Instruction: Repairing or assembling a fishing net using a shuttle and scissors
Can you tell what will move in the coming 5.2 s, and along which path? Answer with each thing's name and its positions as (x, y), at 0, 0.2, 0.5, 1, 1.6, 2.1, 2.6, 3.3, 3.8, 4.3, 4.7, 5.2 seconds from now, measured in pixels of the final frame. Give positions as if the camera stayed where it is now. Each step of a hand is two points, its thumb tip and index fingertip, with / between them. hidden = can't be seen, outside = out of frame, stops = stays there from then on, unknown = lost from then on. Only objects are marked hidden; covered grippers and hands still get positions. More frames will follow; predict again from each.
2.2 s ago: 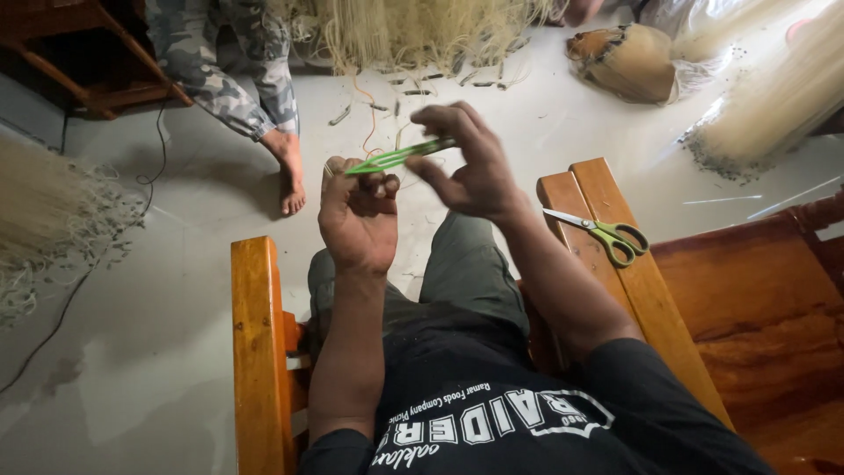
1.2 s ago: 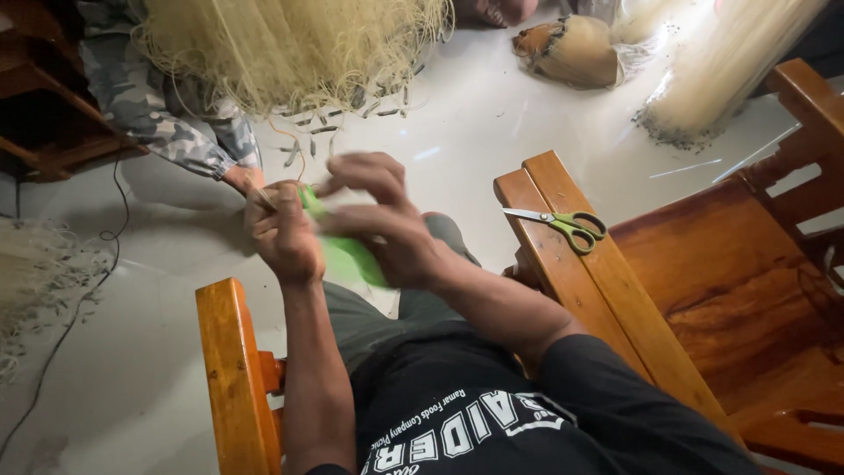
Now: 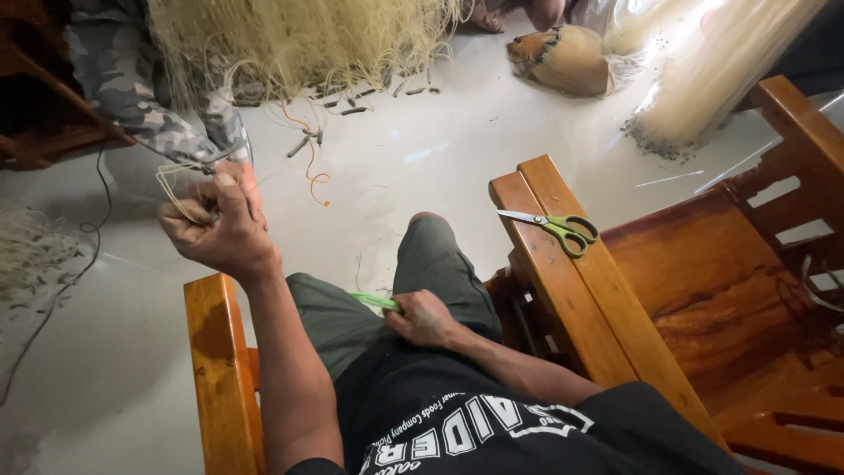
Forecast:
green netting shuttle: (385, 303) (407, 275) (467, 260) (404, 167) (333, 185) (284, 203) (475, 207) (385, 307) (394, 267) (385, 139) (405, 147) (393, 189)
fishing net with weighted edge cord: (191, 201) (184, 202) (192, 204) (203, 202) (259, 206) (276, 192) (238, 184) (203, 194) (206, 191) (300, 208) (307, 203) (296, 204)
left hand: (217, 165)/(210, 211) (205, 181)/(189, 222) (226, 189)/(198, 224) (215, 191)/(216, 204) (258, 194)/(265, 218) (285, 194)/(286, 199) (258, 174)/(264, 199) (230, 182)/(207, 221) (249, 183)/(227, 206) (318, 209)/(300, 207) (312, 206)/(297, 204) (302, 206)/(290, 203)
right hand: (384, 318)/(396, 321) (408, 295)/(411, 299) (457, 278)/(467, 288) (415, 165)/(402, 150) (348, 178)/(346, 165) (303, 220)/(289, 168) (444, 205)/(396, 234) (380, 316)/(398, 329) (393, 280)/(397, 289) (339, 154)/(332, 168) (361, 170)/(356, 176) (407, 170)/(397, 162)

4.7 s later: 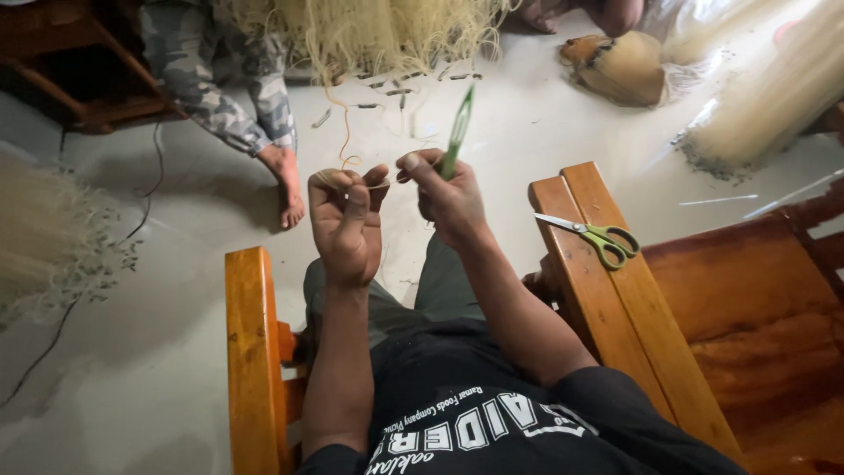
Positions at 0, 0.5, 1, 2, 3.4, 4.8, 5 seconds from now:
green netting shuttle: (456, 137) (443, 177) (425, 152) (389, 238) (385, 423) (373, 155) (367, 179)
fishing net with weighted edge cord: (356, 183) (346, 183) (353, 186) (375, 180) (308, 168) (319, 199) (320, 198)
left hand: (361, 187)/(347, 184) (352, 186)/(341, 182) (369, 196)/(360, 189) (399, 189)/(388, 170) (316, 177)/(314, 168) (321, 196)/(325, 202) (326, 193)/(328, 201)
right hand: (410, 157)/(404, 162) (459, 159)/(449, 151) (427, 139)/(445, 127) (390, 228)/(385, 220) (401, 400)/(374, 398) (370, 153)/(385, 137) (365, 173)/(377, 153)

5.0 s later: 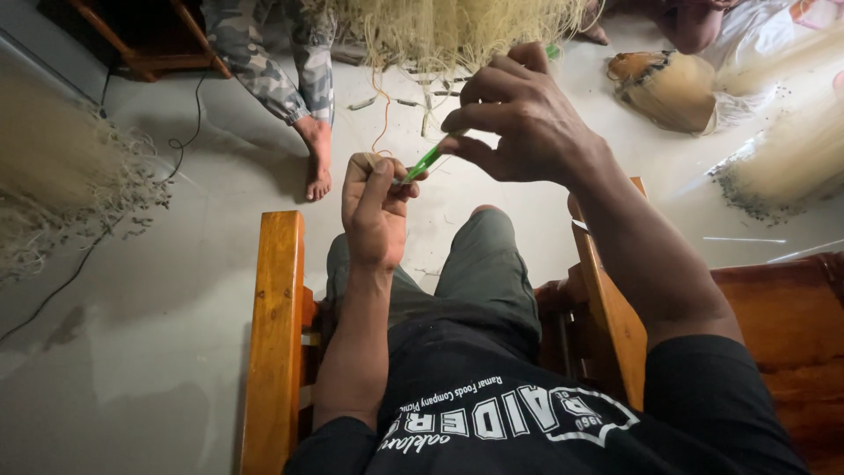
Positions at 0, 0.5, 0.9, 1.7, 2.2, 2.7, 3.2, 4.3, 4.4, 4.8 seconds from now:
green netting shuttle: (433, 157) (438, 177) (695, 136) (523, 88) (502, 212) (485, 307) (473, 381) hidden hidden (714, 129)
left hand: (387, 165)/(386, 174) (396, 155)/(390, 162) (396, 161)/(389, 159) (396, 162)/(384, 163) (396, 167)/(381, 165) (398, 177)/(383, 174) (405, 155)/(387, 157) (411, 153)/(391, 154) (411, 157)/(390, 157) (405, 172)/(393, 173)
right hand: (433, 150)/(447, 132) (442, 210)/(421, 147) (583, 128)/(574, 133) (464, 127)/(438, 114) (463, 52)/(486, 60) unknown

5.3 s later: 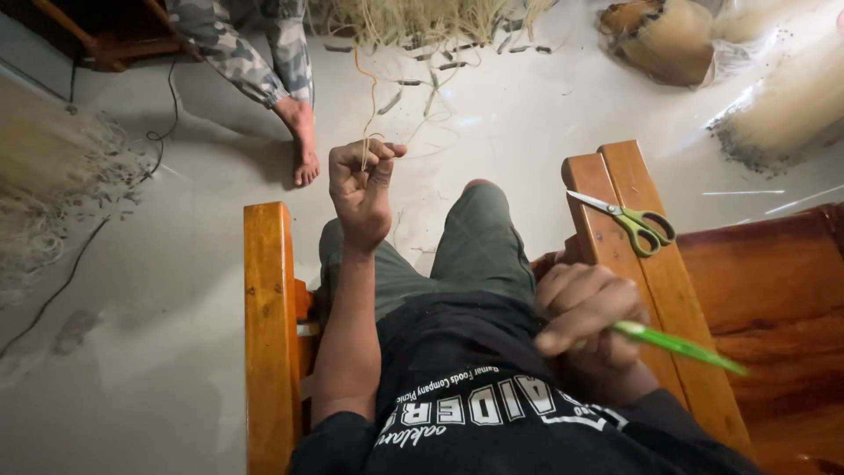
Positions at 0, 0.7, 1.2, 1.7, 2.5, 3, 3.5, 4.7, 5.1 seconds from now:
green netting shuttle: (659, 340) (603, 187) (442, 128) (434, 123) (516, 159) (483, 225) (443, 287) (545, 337) (511, 120)
fishing net with weighted edge cord: (368, 154) (347, 145) (347, 152) (365, 132) (307, 126) (281, 134) (284, 141) (320, 130) (319, 128)
left hand: (387, 155)/(375, 163) (363, 141)/(369, 151) (357, 145)/(369, 158) (385, 133)/(387, 141) (324, 113)/(343, 128) (302, 126)/(312, 138) (332, 117)/(299, 155) (357, 138)/(328, 136) (324, 118)/(338, 127)
right hand: (572, 340)/(548, 340) (571, 166)/(545, 149) (443, 127)/(455, 118) (437, 139)/(452, 105) (507, 184)/(503, 175) (470, 237)/(475, 264) (446, 296)/(463, 308) (499, 324)/(551, 329) (533, 136)/(502, 113)

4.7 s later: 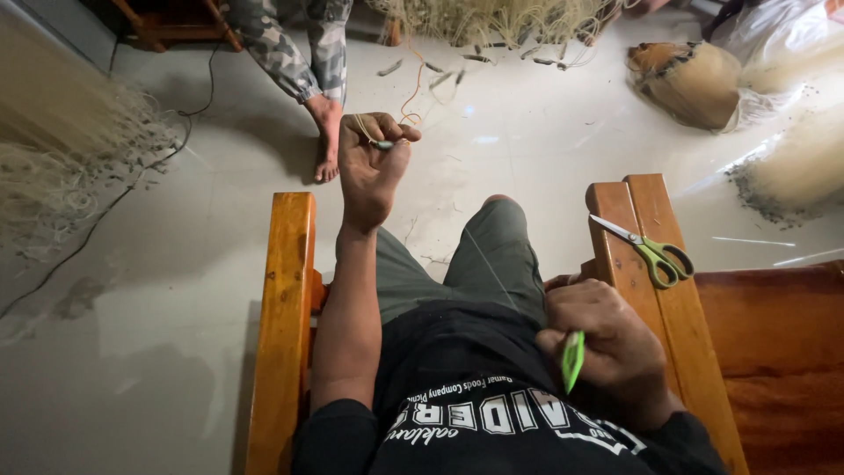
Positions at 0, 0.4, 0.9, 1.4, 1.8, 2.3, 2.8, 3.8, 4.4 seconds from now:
green netting shuttle: (574, 356) (561, 146) (469, 136) (423, 176) (704, 210) (516, 228) (554, 266) (579, 112) (514, 179)
fishing net with weighted edge cord: (373, 135) (371, 132) (376, 153) (412, 145) (379, 132) (359, 124) (358, 117) (350, 132) (343, 127)
left hand: (405, 146)/(380, 141) (377, 123)/(389, 133) (384, 141)/(393, 152) (420, 147)/(425, 153) (395, 126)/(405, 138) (381, 114)/(383, 127) (376, 110)/(379, 123) (354, 126)/(358, 130) (361, 130)/(361, 134)
right hand: (531, 338)/(579, 349) (582, 163)/(553, 139) (476, 132)/(485, 120) (440, 171)/(443, 145) (609, 237)/(598, 198) (503, 240)/(495, 253) (506, 266)/(496, 264) (542, 121)/(522, 134) (493, 203)/(496, 201)

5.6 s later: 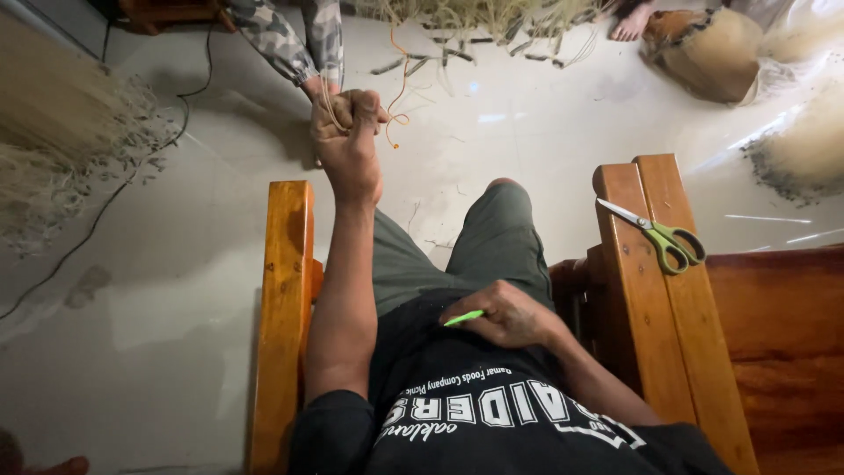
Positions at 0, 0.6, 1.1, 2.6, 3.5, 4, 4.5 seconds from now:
green netting shuttle: (467, 317) (555, 189) (460, 113) (669, 166) (543, 254) (506, 277) (695, 219)
fishing net with weighted edge cord: (336, 116) (341, 118) (364, 137) (405, 111) (397, 117) (397, 118) (462, 129)
left hand: (366, 92)/(346, 114) (359, 110)/(367, 123) (373, 125)/(391, 143) (429, 104)/(423, 124) (428, 108)/(413, 128) (442, 102)/(405, 135) (505, 137)/(472, 142)
right hand: (463, 317)/(443, 322) (542, 208)/(506, 180) (466, 106)/(484, 87) (642, 193)/(635, 183) (526, 267)/(533, 291) (501, 291)/(509, 301) (676, 242)/(682, 240)

